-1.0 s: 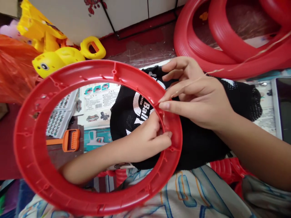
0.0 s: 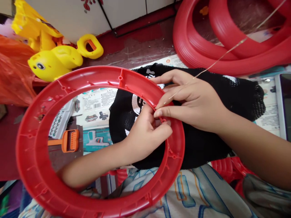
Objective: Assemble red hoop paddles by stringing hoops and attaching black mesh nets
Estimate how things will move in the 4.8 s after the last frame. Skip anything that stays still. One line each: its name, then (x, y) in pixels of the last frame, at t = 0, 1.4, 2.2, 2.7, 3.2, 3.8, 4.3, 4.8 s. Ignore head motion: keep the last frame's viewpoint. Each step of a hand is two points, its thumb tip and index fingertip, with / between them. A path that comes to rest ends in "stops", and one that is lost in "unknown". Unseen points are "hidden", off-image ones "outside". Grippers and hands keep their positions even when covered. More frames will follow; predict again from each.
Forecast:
red plastic hoop: (100, 142) (93, 137) (95, 140) (92, 138) (97, 141) (97, 145) (92, 143) (99, 141)
thin beige string: (216, 62) (217, 117) (211, 72) (174, 53) (168, 46) (158, 52) (142, 64) (147, 66)
left hand: (171, 124)/(167, 108) (175, 129)/(170, 116) (180, 133)/(173, 119) (178, 134)/(173, 120) (186, 132)/(178, 119) (171, 125)/(169, 113) (175, 144)/(173, 132) (179, 125)/(173, 120)
right hand: (153, 112)/(155, 111) (164, 118)/(168, 117) (157, 103)/(157, 104) (159, 108)/(159, 107) (161, 108)/(161, 108) (156, 110)/(156, 105) (156, 116)/(158, 112) (159, 112)/(160, 113)

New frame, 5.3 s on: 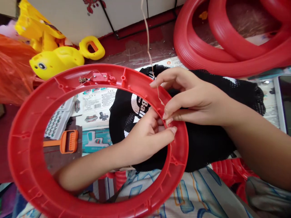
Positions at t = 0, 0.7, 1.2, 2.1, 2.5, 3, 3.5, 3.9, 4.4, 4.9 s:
red plastic hoop: (98, 143) (106, 143) (104, 138) (102, 139) (108, 136) (113, 139) (109, 139) (103, 141) (102, 143) (97, 143)
thin beige string: (151, 61) (152, 73) (126, 89) (169, 64) (172, 68) (164, 55) (174, 86) (175, 109) (171, 61) (162, 65)
left hand: (181, 128)/(173, 118) (182, 127)/(175, 120) (177, 133)/(171, 126) (181, 131)/(176, 125) (179, 127)/(175, 124) (179, 130)/(173, 123) (178, 131)/(174, 126) (185, 135)/(178, 125) (185, 132)/(176, 117) (183, 137)/(180, 121)
right hand: (166, 118)/(164, 121) (170, 118)/(169, 123) (168, 115)/(168, 124) (170, 115)/(171, 124) (169, 115)/(172, 122) (166, 110)/(167, 120) (170, 113)/(173, 119) (173, 117)/(178, 121) (171, 109)/(171, 116) (161, 109)/(161, 112)

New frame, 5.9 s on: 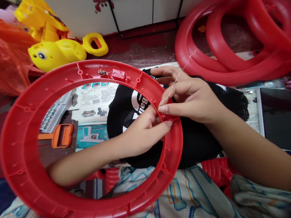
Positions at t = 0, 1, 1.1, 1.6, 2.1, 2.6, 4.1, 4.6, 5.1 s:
red plastic hoop: (92, 139) (100, 141) (97, 139) (101, 142) (104, 144) (95, 147) (108, 143) (104, 146) (105, 146)
thin beige string: (176, 80) (193, 94) (193, 94) (179, 85) (183, 77) (193, 83) (165, 117) (160, 113) (164, 112)
left hand: (175, 120)/(172, 114) (179, 114)/(172, 106) (176, 116)/(169, 106) (176, 118)/(171, 112) (189, 119)/(186, 110) (186, 121)/(182, 119) (185, 139)/(178, 128) (175, 125)/(172, 111) (180, 130)/(175, 119)
right hand: (159, 109)/(162, 107) (160, 110)/(161, 109) (159, 111)/(161, 110) (158, 110)/(159, 106) (162, 107)/(168, 102) (160, 111)/(167, 107) (161, 107)/(163, 107) (159, 103)/(159, 105) (155, 102)/(160, 100)

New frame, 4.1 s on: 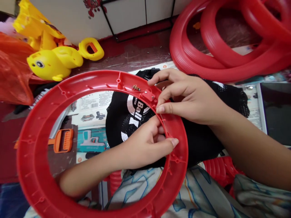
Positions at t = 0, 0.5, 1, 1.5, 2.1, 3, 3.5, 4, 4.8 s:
red plastic hoop: (102, 147) (99, 151) (100, 150) (100, 151) (102, 151) (102, 153) (98, 151) (94, 148) (94, 148)
thin beige string: (160, 118) (155, 115) (158, 113) (159, 112) (158, 109) (153, 114) (154, 109) (160, 117) (160, 116)
left hand: (181, 140)/(174, 128) (171, 125)/(168, 111) (176, 130)/(170, 119) (178, 133)/(172, 122) (180, 115)/(170, 109) (167, 124)/(162, 118) (166, 123)/(162, 115) (169, 120)/(162, 113) (172, 121)/(164, 113)
right hand: (155, 108)/(158, 108) (153, 104)/(153, 106) (148, 103)/(154, 101) (149, 105)/(154, 103) (151, 101)/(155, 101) (151, 106)/(150, 108) (159, 107)/(156, 108) (164, 110)/(158, 116) (161, 109)/(159, 112)

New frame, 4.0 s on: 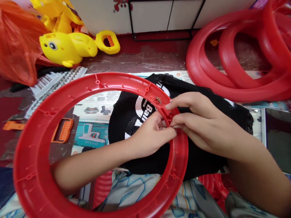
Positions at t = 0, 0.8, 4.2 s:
red plastic hoop: (101, 148) (101, 148) (120, 141)
left hand: (181, 131)/(174, 122) (184, 132)/(176, 123) (169, 136)/(172, 115)

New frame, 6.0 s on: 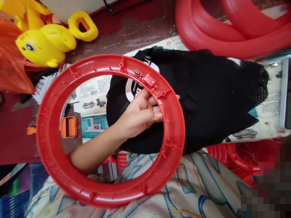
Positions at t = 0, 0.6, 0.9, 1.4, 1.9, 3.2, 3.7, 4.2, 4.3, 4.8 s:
red plastic hoop: (111, 131) (36, 106) (38, 116) (116, 111) (141, 113) (177, 118) (165, 117) (170, 121) stops
black mesh net with white logo: (157, 102) (157, 102) (168, 105) hidden (189, 95) hidden hidden hidden hidden (168, 122)

